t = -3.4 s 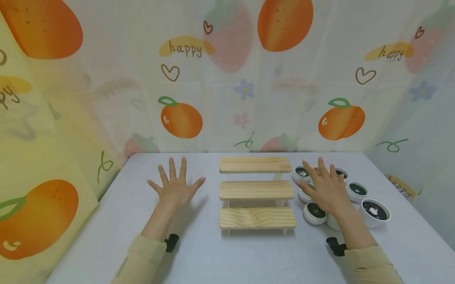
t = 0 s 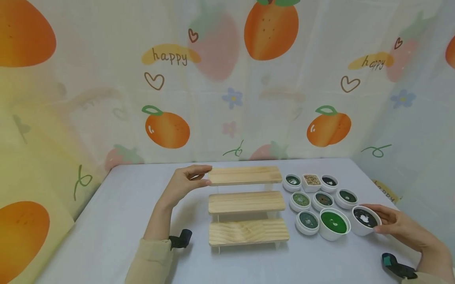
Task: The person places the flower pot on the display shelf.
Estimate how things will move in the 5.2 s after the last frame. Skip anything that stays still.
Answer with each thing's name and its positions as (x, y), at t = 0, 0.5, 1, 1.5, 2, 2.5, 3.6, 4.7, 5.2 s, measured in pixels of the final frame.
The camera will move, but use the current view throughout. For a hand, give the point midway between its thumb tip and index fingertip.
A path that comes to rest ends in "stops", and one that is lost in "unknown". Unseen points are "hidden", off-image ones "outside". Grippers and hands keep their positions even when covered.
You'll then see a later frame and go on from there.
white tapered pot with black top: (365, 221) (363, 220) (370, 210) (353, 197) (315, 191) (291, 185) (242, 164) (220, 163) (220, 164)
right hand: (359, 215) (359, 215) (363, 205) (350, 193) (313, 186) (289, 179) (239, 160) (217, 159) (216, 159)

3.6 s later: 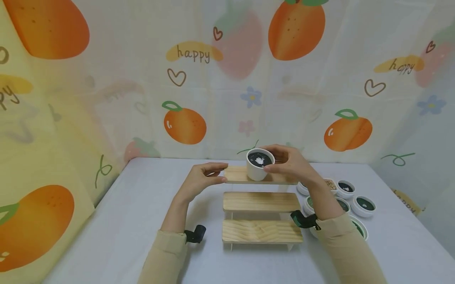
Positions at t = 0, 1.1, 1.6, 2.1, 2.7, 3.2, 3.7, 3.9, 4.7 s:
white tapered pot with black top: (259, 164) (238, 162) stops
right hand: (257, 159) (234, 157) (234, 157) (237, 156) (254, 153) (278, 160) (302, 167) (311, 170) (337, 184)

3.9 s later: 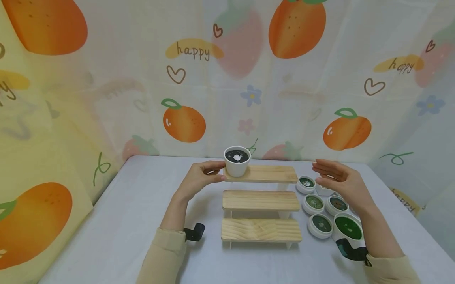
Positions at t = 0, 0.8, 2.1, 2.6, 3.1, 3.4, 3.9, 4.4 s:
right hand: (311, 169) (337, 182) (345, 212) (346, 220) (345, 222) (345, 222) (347, 221) (349, 216)

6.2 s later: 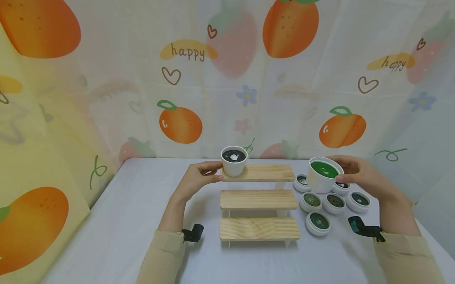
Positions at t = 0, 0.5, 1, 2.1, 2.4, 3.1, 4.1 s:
white pot with bright green top: (323, 174) (307, 166) (288, 160) (265, 161) stops
right hand: (322, 169) (307, 161) (288, 156) (264, 155) (263, 155) (262, 155) (277, 155)

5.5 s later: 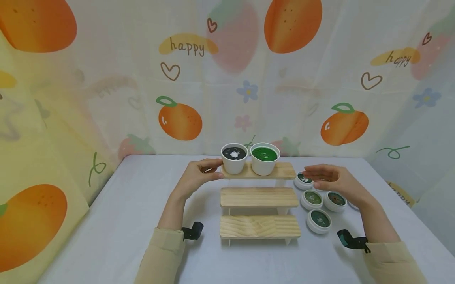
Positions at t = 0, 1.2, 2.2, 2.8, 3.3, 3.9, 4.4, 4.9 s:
right hand: (303, 176) (318, 206) (318, 214) (316, 218) stops

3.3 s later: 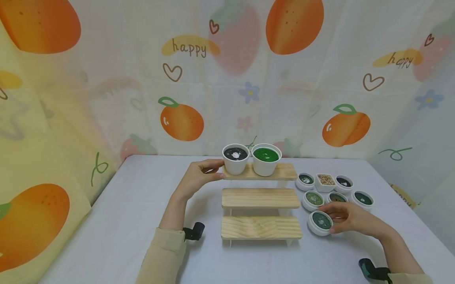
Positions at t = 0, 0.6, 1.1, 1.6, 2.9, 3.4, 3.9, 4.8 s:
small round pot with teal top: (321, 223) (319, 223) (318, 224) (319, 223) (318, 175) (303, 164) (294, 163) (290, 164)
right hand: (318, 219) (317, 219) (315, 220) (316, 218) (315, 173) (300, 163) (291, 161) (288, 162)

